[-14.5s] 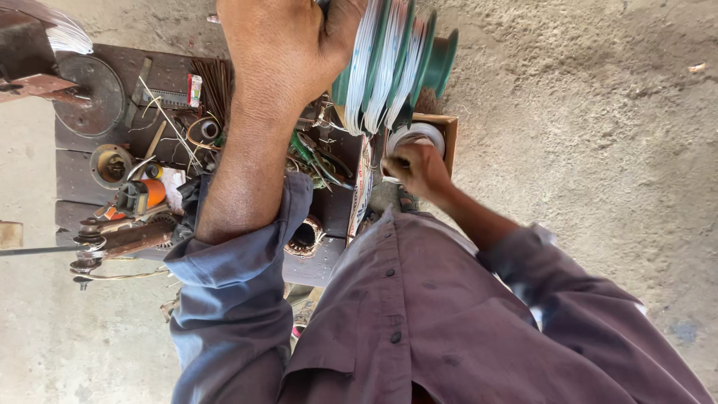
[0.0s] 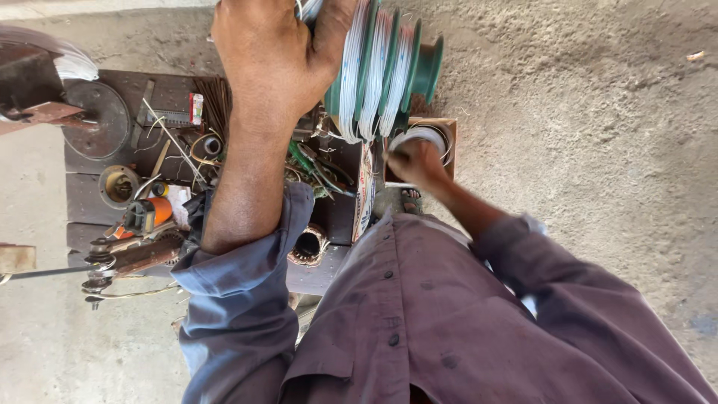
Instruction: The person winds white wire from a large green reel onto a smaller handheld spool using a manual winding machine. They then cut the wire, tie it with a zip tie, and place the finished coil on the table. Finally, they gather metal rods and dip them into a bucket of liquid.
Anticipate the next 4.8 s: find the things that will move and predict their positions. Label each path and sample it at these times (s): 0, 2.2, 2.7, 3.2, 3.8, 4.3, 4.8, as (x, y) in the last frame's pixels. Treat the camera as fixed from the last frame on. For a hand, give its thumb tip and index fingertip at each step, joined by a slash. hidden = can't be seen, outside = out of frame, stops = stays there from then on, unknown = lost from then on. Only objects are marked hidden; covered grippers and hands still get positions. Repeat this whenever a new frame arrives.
green stepped spool wound with white wire: hidden (372, 73) (363, 73) (353, 74) (383, 81) (390, 74) (397, 68)
thin white tie wire: (409, 135) (427, 110) (432, 110) (431, 111) (419, 98) (422, 92) (428, 96)
right hand: (384, 151)/(392, 163) (421, 16)/(440, 27) (385, 73)/(394, 81) (383, 82)/(386, 88) (383, 101)/(386, 105) (376, 107)/(385, 108) (378, 105)/(385, 107)

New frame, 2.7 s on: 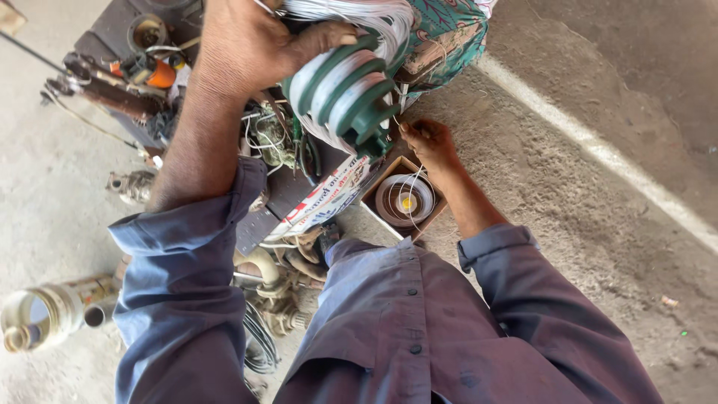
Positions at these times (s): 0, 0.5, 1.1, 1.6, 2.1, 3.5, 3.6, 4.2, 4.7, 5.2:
green stepped spool wound with white wire: (343, 109) (332, 104) (342, 126) (349, 126) (356, 125) (327, 151) (327, 151) (347, 183) (354, 195) (341, 170)
large metal scissors: hidden hidden hidden hidden hidden (283, 91) (283, 91) (283, 91) (284, 81) (351, 43)
thin white tie wire: (413, 177) (413, 177) (415, 160) (419, 159) (419, 164) (419, 122) (408, 122) hidden hidden (392, 126)
right hand: (397, 122)/(402, 133) (392, 127)/(393, 133) (386, 141)/(388, 145) (375, 141)/(383, 147) (374, 141)/(382, 146) (371, 82)/(372, 84) (348, 74)/(349, 73) (315, 102)/(300, 101) (304, 89)/(291, 79) (372, 45)/(377, 46)

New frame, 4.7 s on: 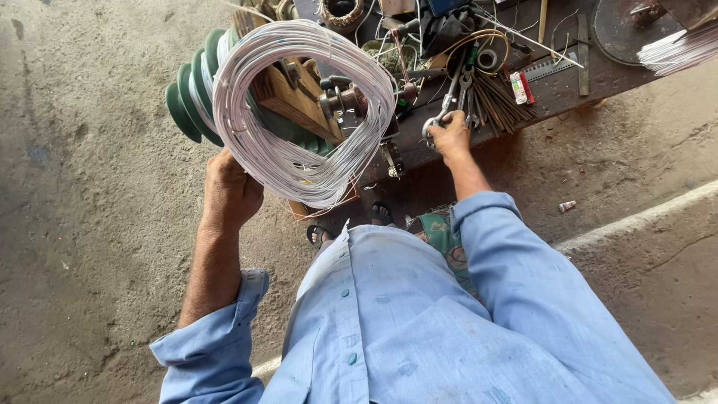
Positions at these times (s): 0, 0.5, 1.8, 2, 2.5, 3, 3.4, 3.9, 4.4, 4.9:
green stepped spool wound with white wire: (202, 92) (241, 93) (281, 102) (282, 102) (271, 109) (244, 94) (224, 94) (238, 97) (259, 95) (267, 94)
large metal scissors: (447, 107) (446, 189) (342, 196) (339, 196) (346, 207) (440, 241) (454, 135) (431, 138) stops
thin white tie wire: hidden (287, 171) (258, 199) (257, 198) (269, 213) (280, 177) (281, 177) (285, 175) (288, 169) (293, 161)
left hand: (259, 156)/(270, 145) (284, 147)/(278, 147) (299, 142)/(292, 136) (300, 140)/(291, 136) (292, 143)/(289, 138) (284, 143)/(287, 140) (277, 146)/(283, 137) (280, 145)/(284, 139) (289, 145)/(274, 146) (296, 145)/(280, 142)
right hand: (427, 123)/(444, 114) (431, 208)/(433, 214) (337, 238)/(368, 219) (328, 234)/(364, 212) (340, 236)/(372, 236) (425, 258)/(438, 264) (429, 169)/(446, 182) (402, 180)/(413, 178) (292, 193)/(298, 185) (288, 169)/(296, 164)

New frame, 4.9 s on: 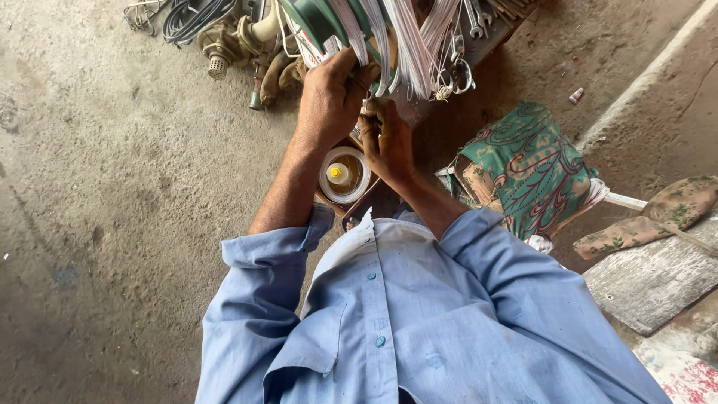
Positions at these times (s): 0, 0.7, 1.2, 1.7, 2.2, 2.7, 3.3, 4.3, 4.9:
green stepped spool wound with white wire: (337, 25) (322, 10) (326, 6) (333, 13) stops
left hand: (376, 70)/(356, 78) (365, 72)/(360, 56) (366, 70)/(356, 69) (357, 74)/(359, 61) (356, 75)/(352, 65) (370, 94)/(362, 75) (367, 96)/(374, 73) (361, 84)/(359, 74) (366, 88)/(362, 77)
right hand: (360, 116)/(367, 107) (359, 119)/(367, 118) (355, 124)/(363, 124) (355, 133)/(362, 124) (364, 128)/(372, 105) (372, 125)/(377, 103) (374, 133)/(381, 111) (370, 158)/(372, 155) (424, 197)/(427, 197)

